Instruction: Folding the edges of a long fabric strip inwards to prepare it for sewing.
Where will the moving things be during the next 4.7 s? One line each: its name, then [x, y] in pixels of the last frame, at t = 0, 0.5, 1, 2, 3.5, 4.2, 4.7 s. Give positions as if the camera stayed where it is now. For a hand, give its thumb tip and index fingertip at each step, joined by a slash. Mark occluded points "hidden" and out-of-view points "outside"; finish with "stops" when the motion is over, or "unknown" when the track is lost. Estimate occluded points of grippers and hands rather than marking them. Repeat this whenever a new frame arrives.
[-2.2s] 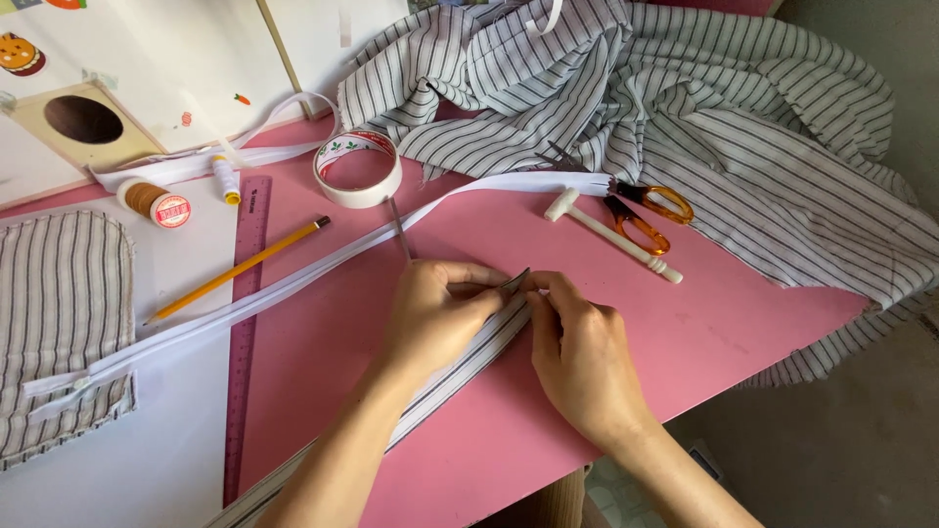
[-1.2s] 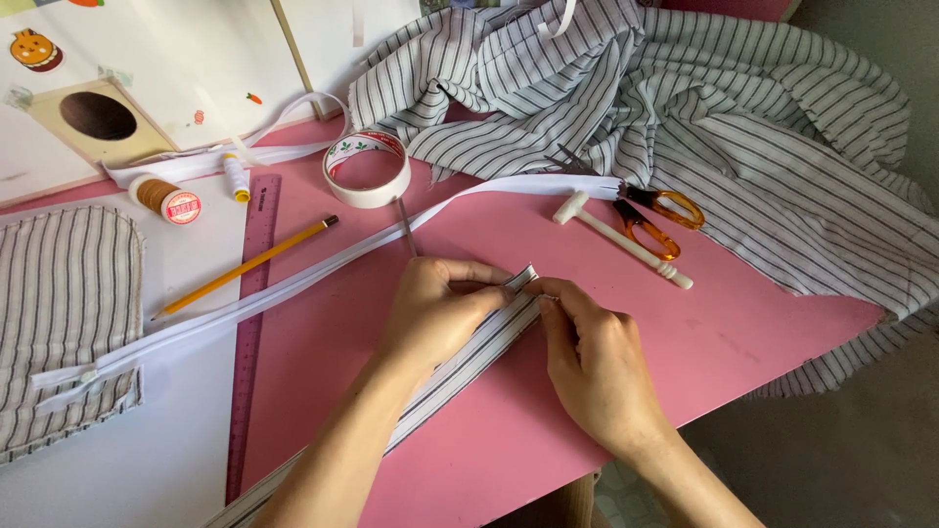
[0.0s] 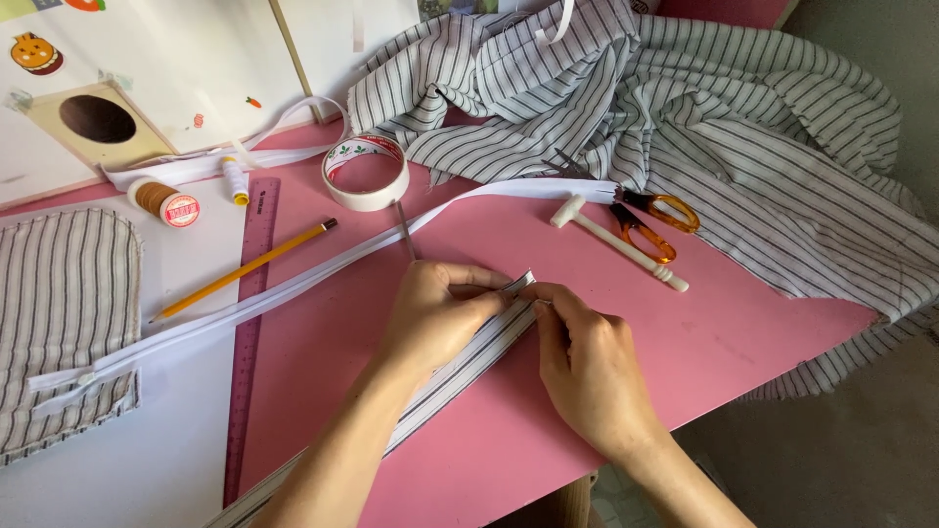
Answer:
long striped fabric strip: [430, 400] [424, 401] [431, 402] [502, 342] [436, 400] stops
right hand: [546, 310]/[521, 296] [543, 311]/[540, 312] [543, 311]/[544, 314] [540, 311]/[541, 315] [570, 299]/[563, 302] [563, 309]/[567, 320] [560, 307]/[561, 316]

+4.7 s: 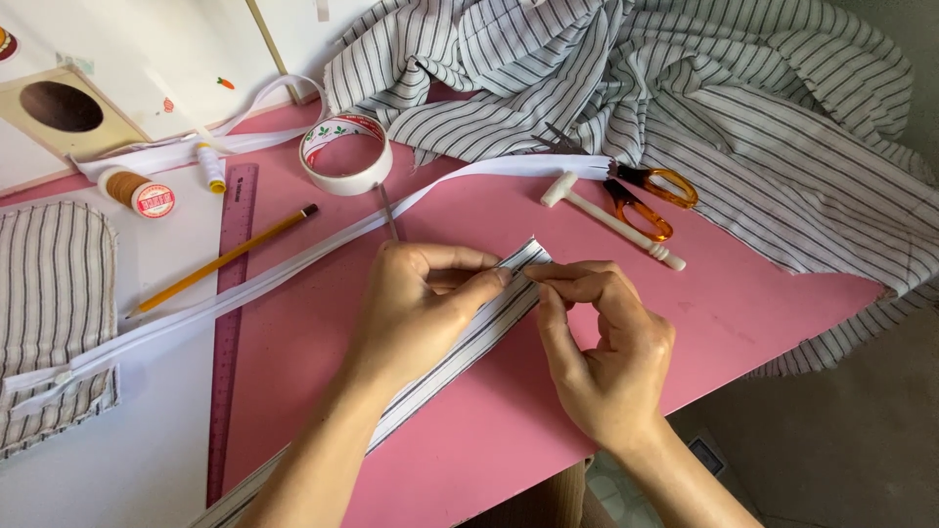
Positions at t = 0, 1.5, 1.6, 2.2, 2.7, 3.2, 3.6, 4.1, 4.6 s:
long striped fabric strip: [420, 387] [418, 393] [418, 393] [426, 395] [495, 326] [423, 398] stops

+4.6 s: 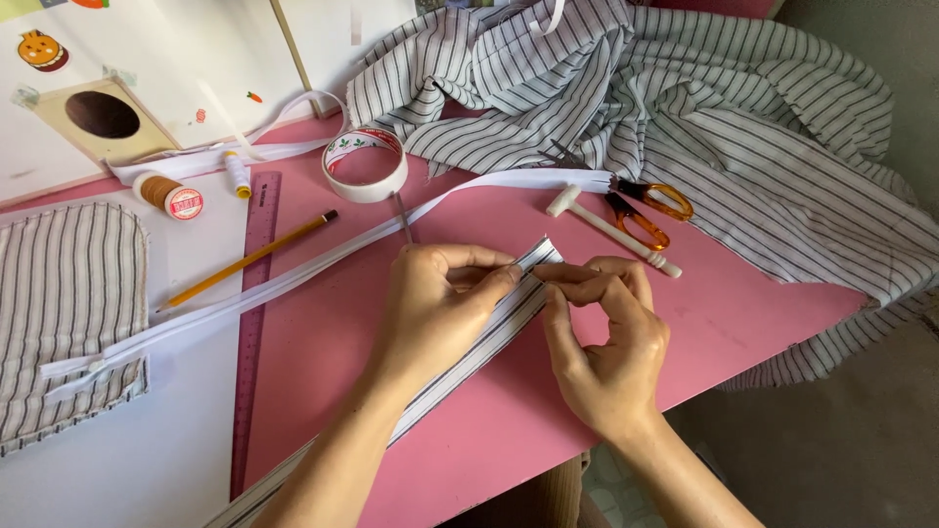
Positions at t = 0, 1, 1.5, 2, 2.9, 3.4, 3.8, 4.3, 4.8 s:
long striped fabric strip: [437, 387] [496, 346] [442, 386] [440, 382] [439, 384] [440, 384] [452, 380] [509, 334] [442, 388]
left hand: [518, 273]/[527, 267] [509, 281]/[532, 302] [518, 279]/[532, 268] [513, 271]/[521, 263] [514, 270]/[523, 265] [517, 270]/[526, 265] [504, 278]/[523, 302] [503, 293]/[509, 324] [507, 286]/[503, 262]
right hand: [555, 290]/[559, 305] [549, 296]/[549, 298] [546, 287]/[547, 295] [548, 284]/[553, 299] [548, 284]/[550, 301] [548, 284]/[550, 301] [548, 298]/[542, 302] [541, 304]/[535, 305] [551, 276]/[548, 284]

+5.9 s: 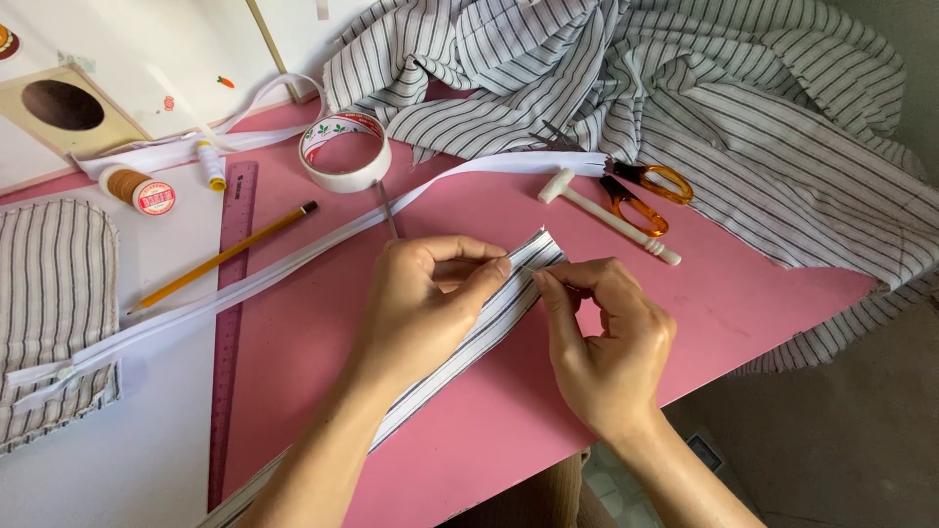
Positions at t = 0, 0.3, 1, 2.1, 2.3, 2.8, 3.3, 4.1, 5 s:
long striped fabric strip: [424, 384] [423, 385] [423, 385] [328, 403] [466, 325] [426, 387] stops
left hand: [507, 266]/[517, 267] [504, 266]/[514, 267] [504, 264]/[515, 266] [499, 285]/[521, 278] [482, 261]/[500, 257] [504, 276]/[523, 268] [501, 269]/[516, 263] [501, 272]/[515, 267] [504, 281]/[520, 270]
right hand: [549, 275]/[546, 283] [548, 276]/[547, 281] [547, 276]/[546, 281] [535, 298]/[529, 289] [527, 279]/[524, 277] [530, 275]/[522, 272] [549, 268]/[540, 271] [543, 271]/[534, 276] [530, 278]/[521, 279]

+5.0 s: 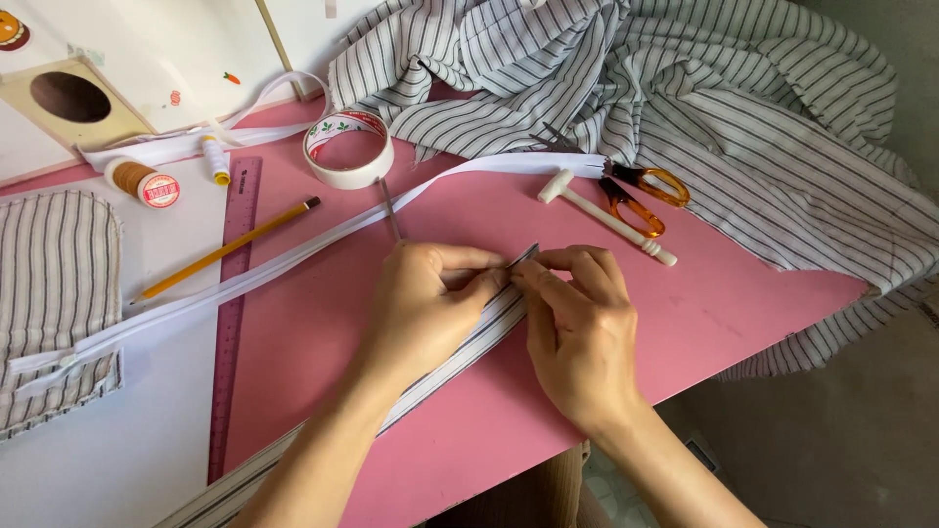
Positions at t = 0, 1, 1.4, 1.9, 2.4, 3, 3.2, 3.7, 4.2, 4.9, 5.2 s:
long striped fabric strip: [424, 381] [419, 379] [418, 378] [417, 377] [418, 377] [417, 379] [416, 380] [415, 381] [414, 382] [408, 394] [408, 391]
left hand: [502, 275]/[517, 265] [503, 277]/[512, 261] [500, 277]/[509, 262] [498, 280]/[509, 263] [497, 280]/[509, 262] [499, 283]/[510, 266] [500, 286]/[512, 269] [494, 286]/[509, 265] [489, 286]/[507, 267] [492, 299]/[497, 285] [483, 300]/[494, 287]
right hand: [527, 272]/[518, 273] [547, 265]/[535, 267] [546, 264]/[534, 267] [542, 266]/[530, 268] [541, 267]/[529, 269] [542, 267]/[530, 270] [541, 270]/[526, 271] [544, 270]/[529, 270] [542, 272]/[526, 268] [523, 275]/[516, 277] [520, 281]/[513, 285]

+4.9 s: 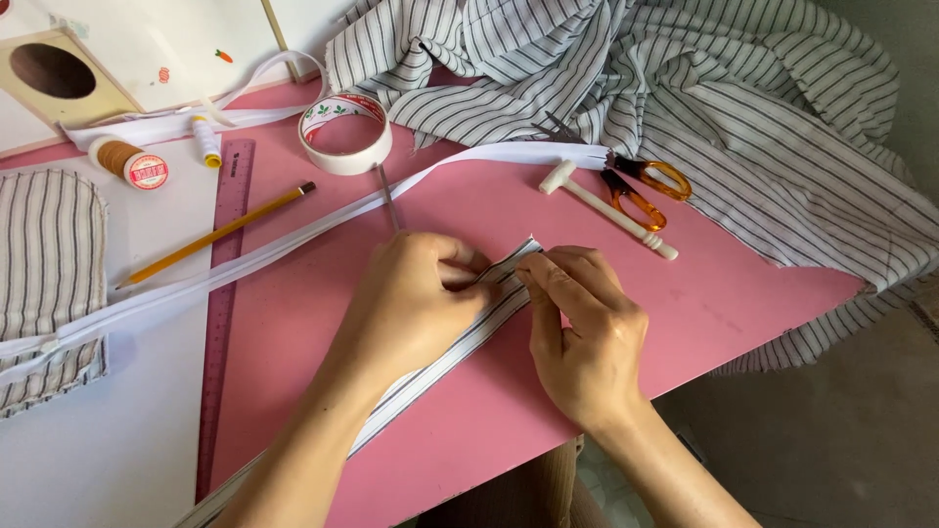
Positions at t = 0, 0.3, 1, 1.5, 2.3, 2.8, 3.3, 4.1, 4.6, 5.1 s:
left hand: [497, 290]/[501, 277] [487, 291]/[498, 279] [522, 282]/[518, 265] [520, 282]/[515, 264] [507, 280]/[507, 264] [507, 278]/[507, 263] [513, 281]/[513, 265] [508, 282]/[508, 268] [511, 283]/[511, 269] [513, 288]/[508, 266]
right hand: [529, 267]/[522, 269] [527, 273]/[519, 277] [537, 259]/[528, 258] [550, 260]/[534, 256] [552, 261]/[539, 260] [554, 259]/[540, 258] [545, 262]/[532, 258] [548, 262]/[536, 259] [545, 262]/[532, 258] [538, 267]/[527, 267]

